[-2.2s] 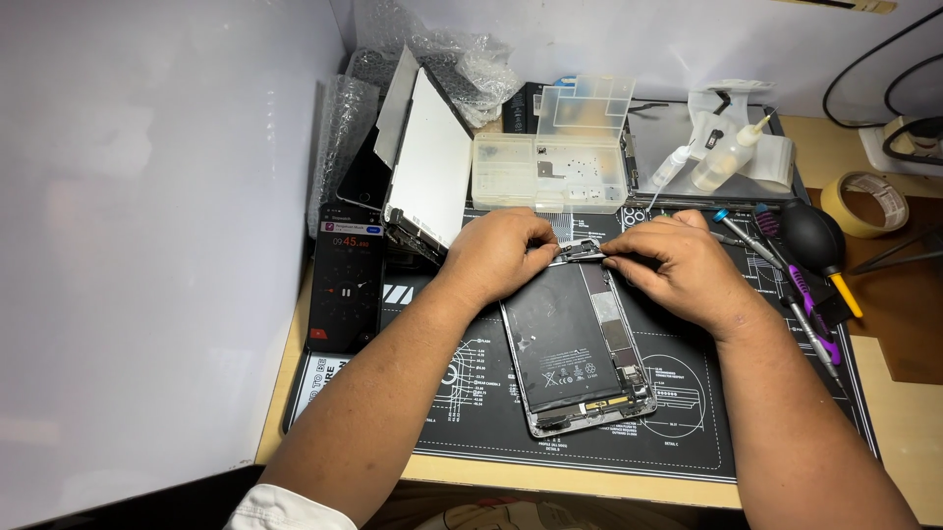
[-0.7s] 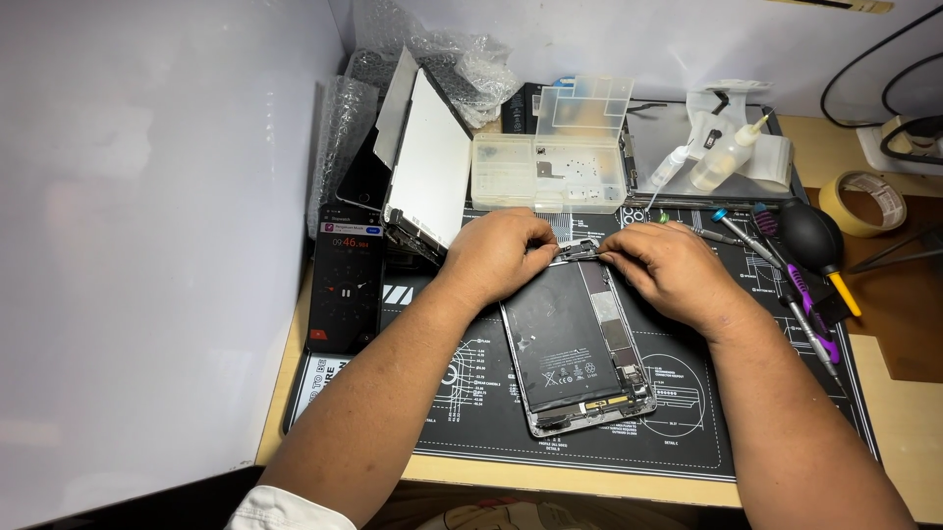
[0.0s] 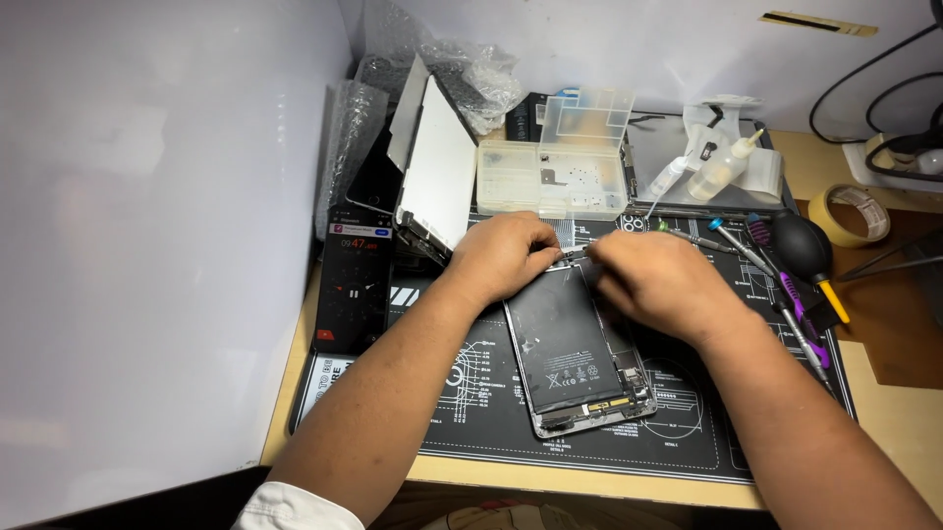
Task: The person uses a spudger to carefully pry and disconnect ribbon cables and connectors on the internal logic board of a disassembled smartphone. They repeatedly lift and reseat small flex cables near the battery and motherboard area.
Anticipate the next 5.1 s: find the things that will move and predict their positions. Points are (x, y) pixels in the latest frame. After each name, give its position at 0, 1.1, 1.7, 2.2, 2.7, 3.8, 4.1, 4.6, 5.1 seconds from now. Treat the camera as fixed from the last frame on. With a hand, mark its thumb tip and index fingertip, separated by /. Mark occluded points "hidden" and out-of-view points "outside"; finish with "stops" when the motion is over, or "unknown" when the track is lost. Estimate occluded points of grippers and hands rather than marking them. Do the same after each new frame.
thin black spudger tool: hidden (567, 304) (568, 292) (574, 289) (618, 285) (608, 267) stops
right hand: (603, 278)/(598, 260) (580, 268)/(590, 271) (591, 271)/(587, 263) (594, 285)/(593, 266) (622, 283)/(631, 263) (624, 273)/(614, 264) (618, 267)/(609, 260) (621, 270)/(608, 264) (625, 270)/(610, 269)

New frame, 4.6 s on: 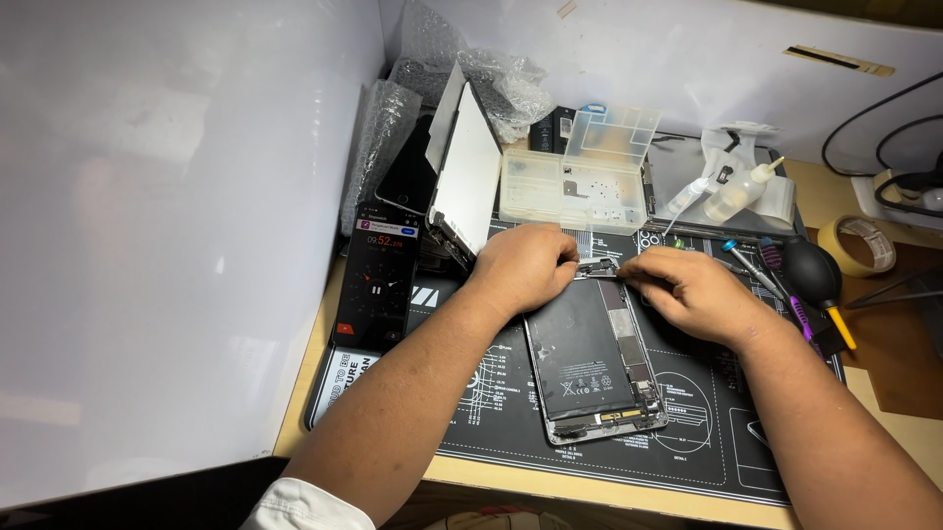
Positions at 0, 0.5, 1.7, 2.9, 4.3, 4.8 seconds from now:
thin black spudger tool: (614, 277) (617, 275) (626, 295) (608, 301) stops
right hand: (635, 282)/(622, 276) (639, 283)/(624, 280) (632, 298)/(625, 284) (625, 326)/(617, 315) stops

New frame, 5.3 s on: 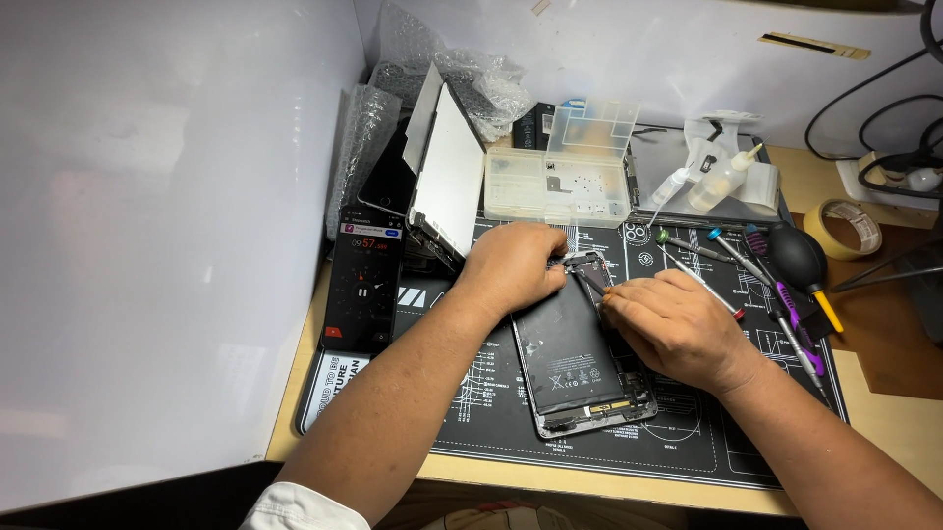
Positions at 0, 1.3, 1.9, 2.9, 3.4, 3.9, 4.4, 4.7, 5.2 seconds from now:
thin black spudger tool: (595, 290) (600, 289) (628, 287) (623, 278) (621, 272) (620, 272) (620, 276) (621, 271) (619, 267)
right hand: (614, 314)/(609, 304) (620, 309)/(610, 300) (638, 307)/(632, 294) (639, 289)/(634, 278) (638, 286)/(627, 275) (637, 286)/(628, 274) (634, 292)/(625, 278) (637, 285)/(629, 273) (637, 278)/(627, 267)

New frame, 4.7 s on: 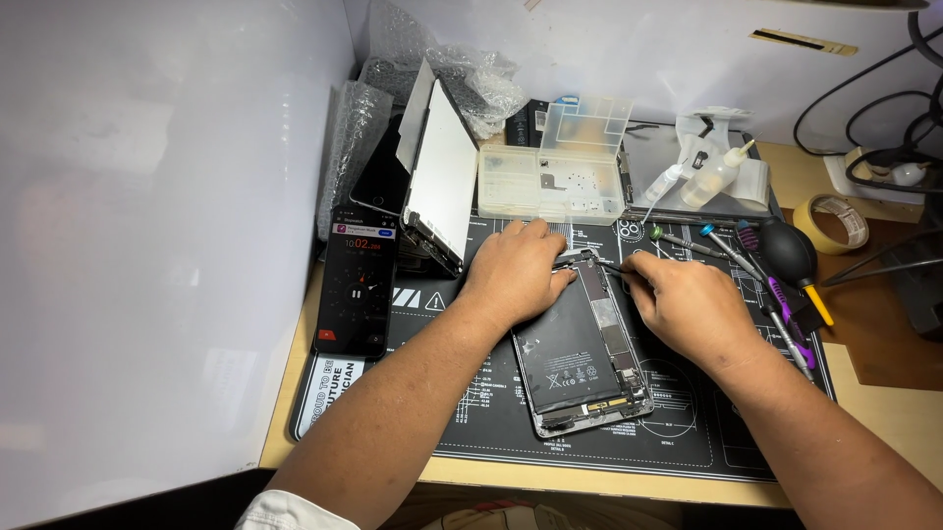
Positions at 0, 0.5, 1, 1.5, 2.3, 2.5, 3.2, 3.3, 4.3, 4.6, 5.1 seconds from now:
thin black spudger tool: (619, 268) (617, 264) (618, 260) (615, 258) (616, 260) (615, 259) (614, 259) (612, 260) (613, 257) (613, 256) (656, 305)
right hand: (636, 282)/(627, 270) (635, 275)/(625, 264) (632, 270)/(626, 255) (634, 267)/(632, 257) (637, 266)/(628, 256) (635, 264)/(632, 254) (629, 266)/(635, 260) (627, 266)/(635, 259) (634, 264)/(626, 251) (633, 265)/(622, 253) (647, 273)/(644, 260)

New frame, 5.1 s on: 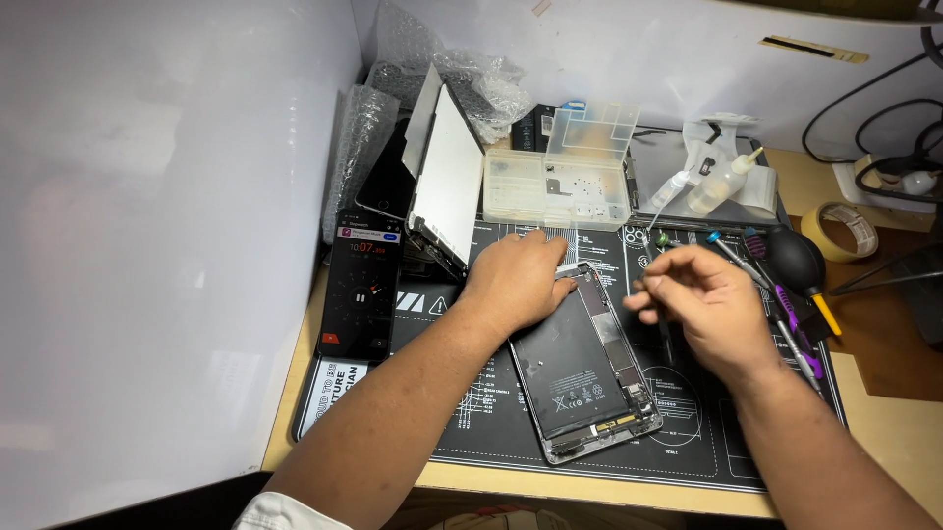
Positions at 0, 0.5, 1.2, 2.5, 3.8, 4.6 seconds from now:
opened tablet chassis with battery and logic board: (578, 365) (601, 394) (588, 396) (581, 397) (613, 366) (572, 390)
thin black spudger tool: (659, 312) (674, 343) (608, 364) (585, 334) (565, 330) hidden
left hand: (568, 283)/(556, 258) (566, 310)/(553, 285) (572, 343)/(558, 281) (563, 348)/(557, 287) (556, 344)/(571, 284) (553, 356)/(566, 282)
right hand: (649, 280)/(646, 266) (649, 321)/(635, 309) (597, 356)/(595, 341) (580, 358)/(581, 346) (573, 360)/(573, 339) (572, 394)/(594, 387)

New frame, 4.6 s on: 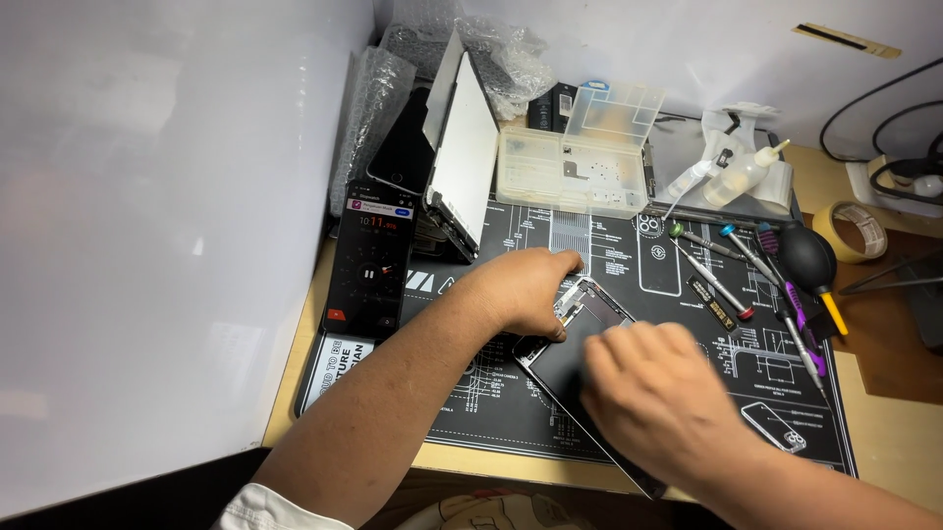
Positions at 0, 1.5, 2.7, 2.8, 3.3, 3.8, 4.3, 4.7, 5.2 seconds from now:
opened tablet chassis with battery and logic board: (578, 377) (604, 383) (608, 385) (608, 385) (605, 386) (605, 388) (609, 386) stops
thin black spudger tool: hidden hidden hidden hidden hidden hidden (671, 299) (672, 337) (695, 368)
left hand: (560, 342)/(576, 267) (559, 336)/(572, 263) (570, 349)/(569, 265) (570, 350)/(570, 265) (569, 350)/(569, 265) (567, 349)/(571, 264) (584, 328)/(566, 282) (599, 290)/(583, 273) (583, 283)/(583, 280)
right hand: (581, 381)/(605, 375) (607, 310)/(607, 304) (599, 292)/(596, 282) (600, 292)/(597, 283) (609, 319)/(607, 301) (600, 303)/(610, 302) (658, 295)/(650, 280) (674, 350)/(669, 338) (686, 381)/(685, 374)

